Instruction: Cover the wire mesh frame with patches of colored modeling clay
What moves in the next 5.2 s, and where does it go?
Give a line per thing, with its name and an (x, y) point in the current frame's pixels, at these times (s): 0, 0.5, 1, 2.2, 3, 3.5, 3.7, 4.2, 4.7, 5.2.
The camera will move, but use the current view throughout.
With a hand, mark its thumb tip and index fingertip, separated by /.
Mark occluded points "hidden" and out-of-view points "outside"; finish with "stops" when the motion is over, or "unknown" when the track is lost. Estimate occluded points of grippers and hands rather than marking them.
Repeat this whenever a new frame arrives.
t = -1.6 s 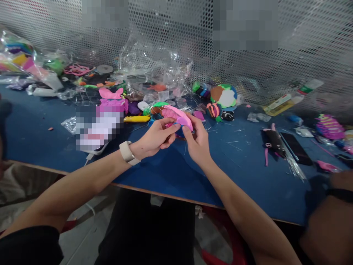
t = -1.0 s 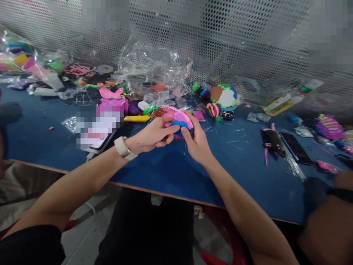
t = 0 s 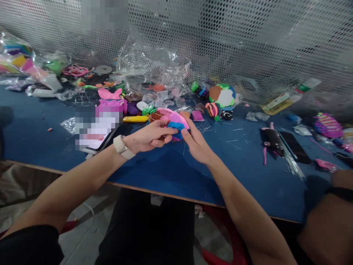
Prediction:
wire mesh frame covered with colored clay patches: (171, 122) (170, 123) (170, 122) (172, 126) (172, 122) (176, 126) stops
left hand: (186, 130)/(171, 130) (183, 129)/(170, 128) (185, 125)/(173, 128) (184, 135)/(170, 135) (185, 125)/(176, 127) (181, 134)/(175, 136) (177, 135)/(172, 139) (180, 131)/(174, 137) (180, 130)/(178, 135) (183, 138)/(176, 139)
right hand: (180, 128)/(176, 111) (182, 127)/(177, 112) (183, 125)/(177, 111) (173, 137)/(176, 110) (180, 127)/(178, 113) (182, 123)/(178, 116) (183, 123)/(179, 115) (176, 128)/(180, 116) stops

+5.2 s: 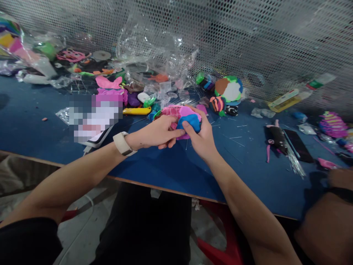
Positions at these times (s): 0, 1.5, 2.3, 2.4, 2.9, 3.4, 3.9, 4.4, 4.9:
left hand: (187, 133)/(180, 133) (183, 133)/(175, 134) (178, 136)/(171, 137) (177, 136)/(171, 136) (184, 124)/(180, 128) (183, 120)/(182, 124) (181, 119)/(178, 123) (187, 123)/(185, 126) (188, 123)/(185, 127)
right hand: (181, 121)/(186, 108) (184, 120)/(182, 108) (185, 119)/(182, 108) (186, 119)/(182, 108) (185, 119)/(183, 108) (184, 121)/(182, 107) (185, 120)/(183, 108) (185, 121)/(183, 108) (190, 119)/(183, 110)

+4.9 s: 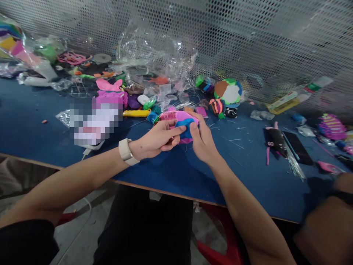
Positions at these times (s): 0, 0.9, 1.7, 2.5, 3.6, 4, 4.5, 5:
wire mesh frame covered with colored clay patches: (179, 125) (177, 125) (178, 124) (179, 125) (179, 126) (176, 125) (182, 127) (186, 126)
left hand: (187, 126)/(185, 130) (194, 125)/(181, 129) (194, 120)/(183, 127) (186, 110)/(177, 132) (194, 123)/(184, 134) (189, 121)/(182, 131) (188, 120)/(186, 134) (174, 113)/(174, 112)
right hand: (189, 122)/(182, 113) (188, 124)/(182, 113) (192, 122)/(185, 113) (192, 123)/(187, 115) (189, 123)/(187, 120) (186, 125)/(185, 120) (198, 119)/(195, 116) (203, 113)/(197, 113)

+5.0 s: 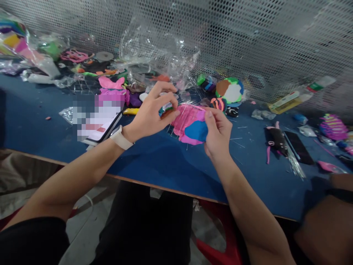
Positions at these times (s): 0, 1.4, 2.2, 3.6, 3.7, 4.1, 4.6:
wire mesh frame covered with colored clay patches: (188, 124) (182, 123) (182, 123) (178, 138) (180, 140) (185, 123) (186, 121)
left hand: (176, 111)/(176, 110) (183, 121)/(182, 122) (181, 119)/(185, 122) (185, 129)/(178, 130) (187, 134)/(177, 137) (189, 117)/(188, 121) (188, 115)/(191, 114)
right hand: (205, 111)/(199, 111) (189, 119)/(188, 113) (196, 119)/(188, 114) (185, 120)/(181, 119) (189, 117)/(183, 117) (199, 109)/(192, 110) (202, 111)/(191, 109)

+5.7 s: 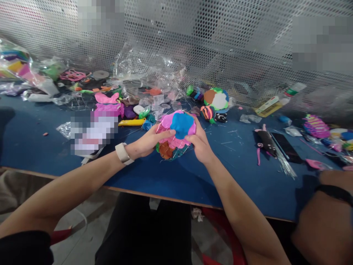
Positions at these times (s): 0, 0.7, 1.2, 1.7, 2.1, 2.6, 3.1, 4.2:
wire mesh frame covered with colored clay patches: (176, 135) (175, 136) (177, 145) (172, 157) (177, 157) stops
small packet of magenta clay: (191, 118) (191, 118) (191, 118) (191, 118) (191, 118) (193, 121) (193, 120) (172, 126)
left hand: (180, 131)/(179, 130) (181, 137)/(179, 130) (166, 114)/(165, 129) (146, 128)/(153, 125) (146, 126)/(154, 119) (162, 132)/(171, 126) (167, 130)/(172, 119) (170, 123)/(173, 112)
right hand: (183, 137)/(179, 111) (178, 138)/(179, 113) (176, 137)/(174, 128) (177, 133)/(183, 148) (191, 127)/(192, 126) (195, 123)/(191, 120) (188, 125)/(190, 115) (177, 129)/(179, 135)

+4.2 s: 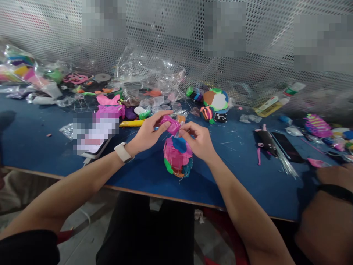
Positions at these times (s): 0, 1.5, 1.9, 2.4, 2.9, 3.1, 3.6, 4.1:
small packet of magenta clay: (171, 125) (165, 134) (163, 132) (161, 131) (160, 123) (163, 125) (177, 121) (177, 123)
left hand: (170, 123)/(173, 112) (175, 140)/(183, 127) (177, 140)/(179, 125) (176, 137)/(176, 114) (170, 130)/(172, 112) (170, 132)/(176, 119) (125, 125)/(118, 111) (116, 131)/(105, 113)

